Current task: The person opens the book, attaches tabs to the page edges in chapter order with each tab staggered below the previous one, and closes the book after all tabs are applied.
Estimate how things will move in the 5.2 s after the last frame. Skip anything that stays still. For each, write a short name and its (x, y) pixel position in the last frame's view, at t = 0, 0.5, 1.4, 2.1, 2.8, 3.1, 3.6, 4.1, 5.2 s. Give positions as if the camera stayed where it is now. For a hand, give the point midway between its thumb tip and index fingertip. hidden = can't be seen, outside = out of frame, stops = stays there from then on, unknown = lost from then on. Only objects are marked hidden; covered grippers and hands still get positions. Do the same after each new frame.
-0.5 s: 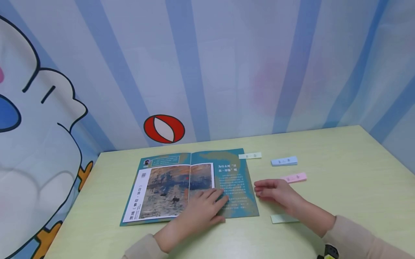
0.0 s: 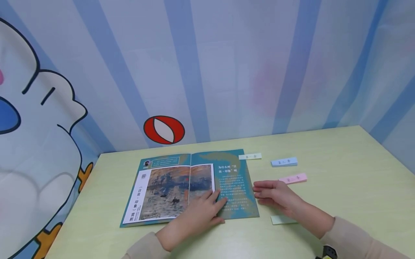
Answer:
pale green chapter tab: (250, 156) (250, 156) (250, 155) (250, 151) (249, 150) (249, 149) (247, 147) (245, 145) (215, 138)
left hand: (225, 202) (225, 203) (225, 202) (225, 203) (225, 201) (228, 201) (233, 193) (240, 183) (223, 176)
right hand: (251, 184) (251, 182) (251, 180) (246, 178) (245, 177) (245, 177) (243, 173) (241, 170) (219, 175)

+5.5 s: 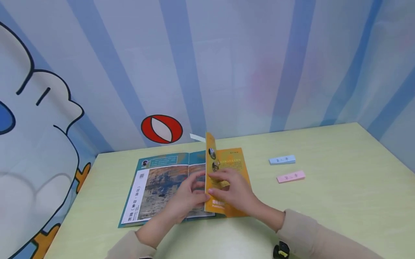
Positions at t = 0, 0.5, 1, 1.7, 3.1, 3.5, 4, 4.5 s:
pale green chapter tab: (198, 138) (181, 138) (160, 141) (142, 148) (135, 168) stops
left hand: (208, 178) (190, 181) (171, 183) (152, 188) (137, 196) stops
right hand: (207, 179) (197, 183) (189, 185) (181, 191) (180, 204) (181, 207) (184, 212) unknown

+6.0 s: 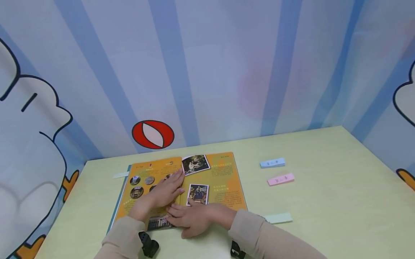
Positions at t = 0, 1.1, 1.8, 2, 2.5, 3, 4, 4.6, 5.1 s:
left hand: (186, 176) (194, 184) (207, 195) (210, 198) (214, 204) stops
right hand: (176, 218) (205, 194) (234, 174) (238, 173) (238, 172) (238, 171) (236, 172) stops

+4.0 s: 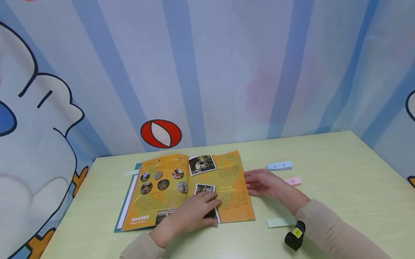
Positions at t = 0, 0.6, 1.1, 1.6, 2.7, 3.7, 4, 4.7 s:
left hand: (220, 205) (220, 205) (220, 205) (222, 201) (221, 182) (181, 185) (165, 187) (135, 193)
right hand: (242, 173) (241, 173) (239, 173) (236, 169) (213, 174) (198, 183) (194, 187) (181, 196)

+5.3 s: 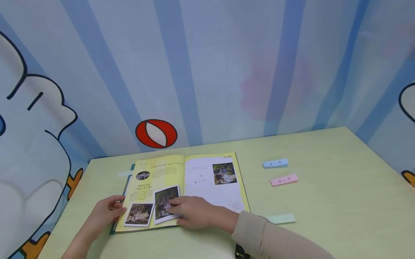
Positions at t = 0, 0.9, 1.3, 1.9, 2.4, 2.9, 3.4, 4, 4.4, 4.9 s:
left hand: (131, 198) (176, 177) (183, 177) (184, 177) (186, 180) (197, 188) (207, 199) (211, 208) stops
right hand: (174, 209) (174, 212) (175, 213) (174, 209) (187, 198) (204, 184) (226, 170) (239, 167) stops

